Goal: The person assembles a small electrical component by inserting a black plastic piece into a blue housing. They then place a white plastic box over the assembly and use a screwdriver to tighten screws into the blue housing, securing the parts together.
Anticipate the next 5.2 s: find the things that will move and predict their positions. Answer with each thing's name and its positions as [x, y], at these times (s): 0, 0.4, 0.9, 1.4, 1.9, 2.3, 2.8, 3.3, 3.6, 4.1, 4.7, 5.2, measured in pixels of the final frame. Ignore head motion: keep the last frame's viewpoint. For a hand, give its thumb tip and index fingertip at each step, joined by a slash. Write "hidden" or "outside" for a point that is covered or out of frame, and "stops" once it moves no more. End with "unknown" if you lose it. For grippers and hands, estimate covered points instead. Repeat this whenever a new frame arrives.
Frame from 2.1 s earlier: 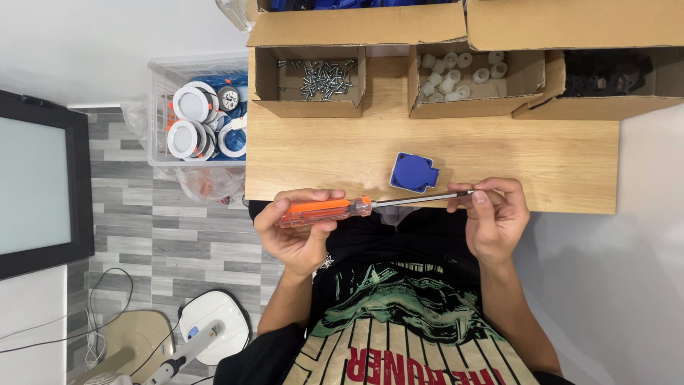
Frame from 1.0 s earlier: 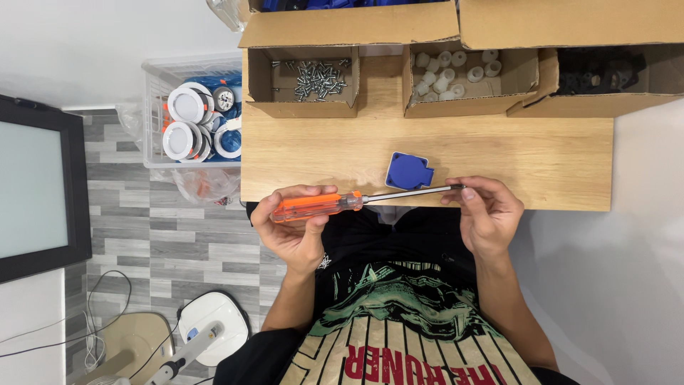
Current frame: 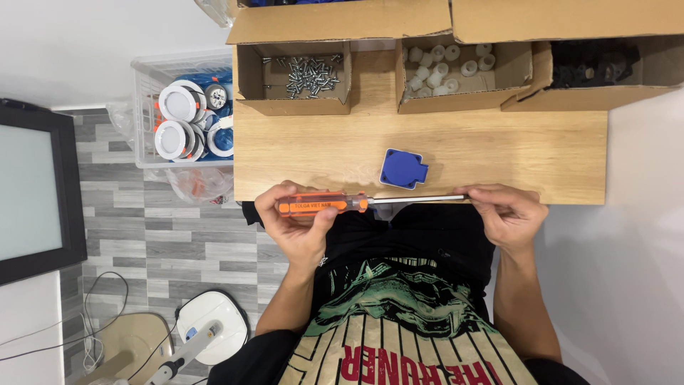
orange-handled screwdriver: [358, 203] [384, 187] [521, 194] [540, 172] [499, 158] [482, 152] [486, 148] [484, 151] [476, 154] [484, 157] [482, 160] [478, 161]
small silver screw: [472, 182] [485, 183] [459, 193] [433, 203] [427, 189] [425, 187] stops
left hand: [332, 209]/[287, 191] [361, 208]/[289, 165] [505, 218]/[504, 172] [401, 196]/[425, 170] [423, 200]/[424, 156] [412, 203]/[421, 157] stops
right hand: [470, 196]/[468, 193] [478, 186]/[490, 142] [533, 224]/[552, 158] [607, 176]/[663, 116] [530, 159]/[569, 108] [518, 154]/[533, 94] [467, 172]/[525, 91] [468, 161]/[507, 92] [448, 183]/[486, 98] [455, 159]/[490, 104] [498, 174]/[493, 112] [441, 153]/[497, 111]

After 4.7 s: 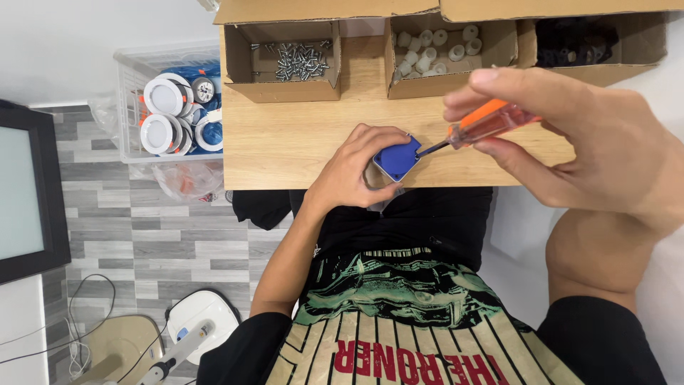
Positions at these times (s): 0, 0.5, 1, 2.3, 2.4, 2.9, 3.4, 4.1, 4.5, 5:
orange-handled screwdriver: [470, 129] [467, 134] [473, 131] [455, 133] [455, 137] [450, 145] [457, 137] [449, 150] [454, 135] [444, 140]
right hand: [486, 145]/[480, 78] [431, 129]/[483, 83] [485, 142]/[486, 71] [431, 142]/[459, 99] [417, 137]/[452, 96] [461, 148]/[445, 114] [421, 136]/[477, 119] [463, 162]/[447, 112] [419, 141]/[455, 86] [462, 155]/[439, 104]

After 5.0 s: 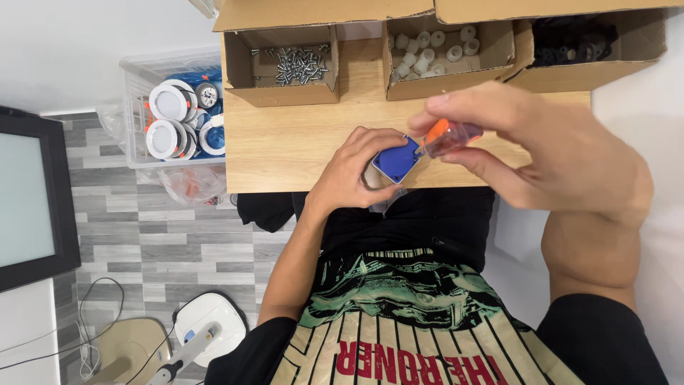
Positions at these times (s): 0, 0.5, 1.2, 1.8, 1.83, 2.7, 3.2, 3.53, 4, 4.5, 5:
orange-handled screwdriver: [437, 139] [445, 136] [441, 130] [454, 128] [462, 124] [335, 53] [369, 56] [423, 72] [502, 146] [498, 168] [512, 176]
small silver screw: hidden hidden hidden hidden hidden hidden [279, 47] [296, 56] [359, 130] [357, 163] [379, 181]
left hand: [404, 187]/[405, 143] [406, 188]/[404, 142] [411, 190]/[400, 144] [416, 186]/[394, 146] [416, 186]/[394, 145] [417, 180]/[392, 142] [417, 181]/[393, 142] [416, 183]/[392, 140] [346, 158]/[344, 137] [367, 164]/[360, 159] [377, 188]/[377, 179]
right hand: [456, 154]/[430, 103] [426, 155]/[431, 99] [428, 156]/[448, 93] [459, 142]/[479, 82] [476, 135]/[487, 85] [345, 67]/[357, 49] [390, 65]/[419, 47] [458, 80]/[509, 70] [557, 154]/[598, 144] [557, 171]/[591, 160] [564, 183]/[615, 154]

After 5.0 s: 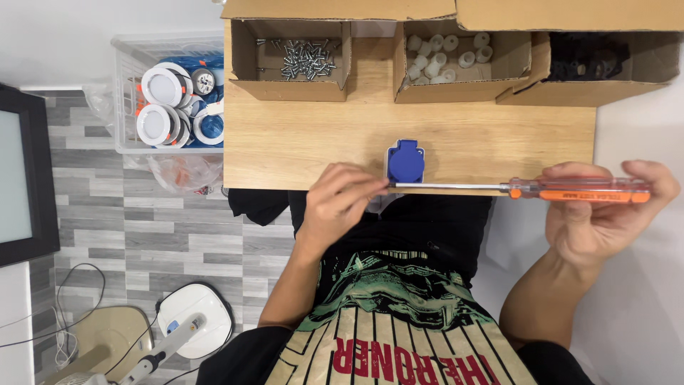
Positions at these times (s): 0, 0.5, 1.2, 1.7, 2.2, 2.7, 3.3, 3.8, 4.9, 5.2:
orange-handled screwdriver: [524, 188] [549, 196] [555, 174] [496, 171] [486, 174] [489, 165] [490, 170] [487, 177] [482, 182] [489, 179]
small silver screw: [386, 185] [400, 206] [430, 177] stops
left hand: [383, 191]/[385, 183] [401, 207]/[401, 210] [420, 196]/[413, 151] [413, 190]/[411, 150] [417, 188]/[405, 155] stops
right hand: [575, 198]/[628, 173] [610, 201]/[666, 162] [622, 187]/[603, 157] [524, 193]/[581, 132] [454, 206]/[529, 147] [489, 181]/[552, 116] [497, 198]/[542, 126] [454, 205]/[536, 126] [467, 186]/[501, 166] [500, 201]/[521, 149]

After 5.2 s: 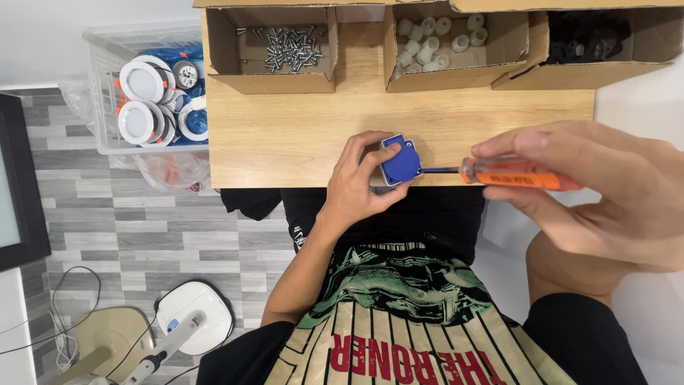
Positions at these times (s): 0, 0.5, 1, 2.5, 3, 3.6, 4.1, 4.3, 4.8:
orange-handled screwdriver: [486, 171] [481, 173] [488, 168] [474, 162] [475, 187] [477, 176] [469, 183] [466, 174] [480, 172]
small silver screw: [420, 171] [420, 173] [422, 180] [422, 186] [424, 189] [423, 180] [422, 174] [423, 174] [429, 173]
right hand: [499, 194]/[521, 139] [420, 185]/[515, 159] [492, 179]/[508, 118] [435, 143]/[480, 109] [482, 193]/[482, 139] [419, 181]/[488, 139] [513, 191]/[467, 166] [441, 195]/[469, 148] [500, 186]/[485, 152]

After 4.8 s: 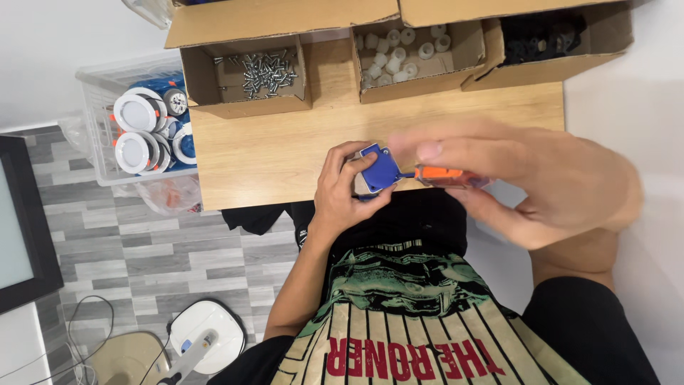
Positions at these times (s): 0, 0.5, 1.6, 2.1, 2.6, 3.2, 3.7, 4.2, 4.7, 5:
orange-handled screwdriver: [432, 174] [427, 175] [431, 164] [428, 179] [436, 164] [372, 94] [302, 65] [374, 84] [456, 147] [449, 169]
small silver screw: [399, 176] [399, 175] [383, 170] [381, 175] [378, 176] [392, 172] stops
small silver screw: hidden hidden hidden hidden hidden hidden hidden [256, 62] [322, 138] [329, 166]
left hand: [394, 182]/[374, 155] [394, 182]/[375, 155] [396, 182]/[369, 156] [398, 185]/[370, 157] [398, 183]/[368, 155] [398, 180]/[369, 153] [396, 177]/[370, 152] [396, 187]/[367, 152] [317, 167]/[302, 146] [331, 171]/[326, 165]
right hand: [457, 185]/[427, 157] [410, 198]/[419, 157] [470, 175]/[467, 126] [431, 218]/[470, 159] [457, 185]/[487, 113] [397, 106]/[401, 68] [321, 79]/[326, 67] [401, 103]/[439, 93] [498, 164]/[551, 148] [495, 179]/[541, 162]

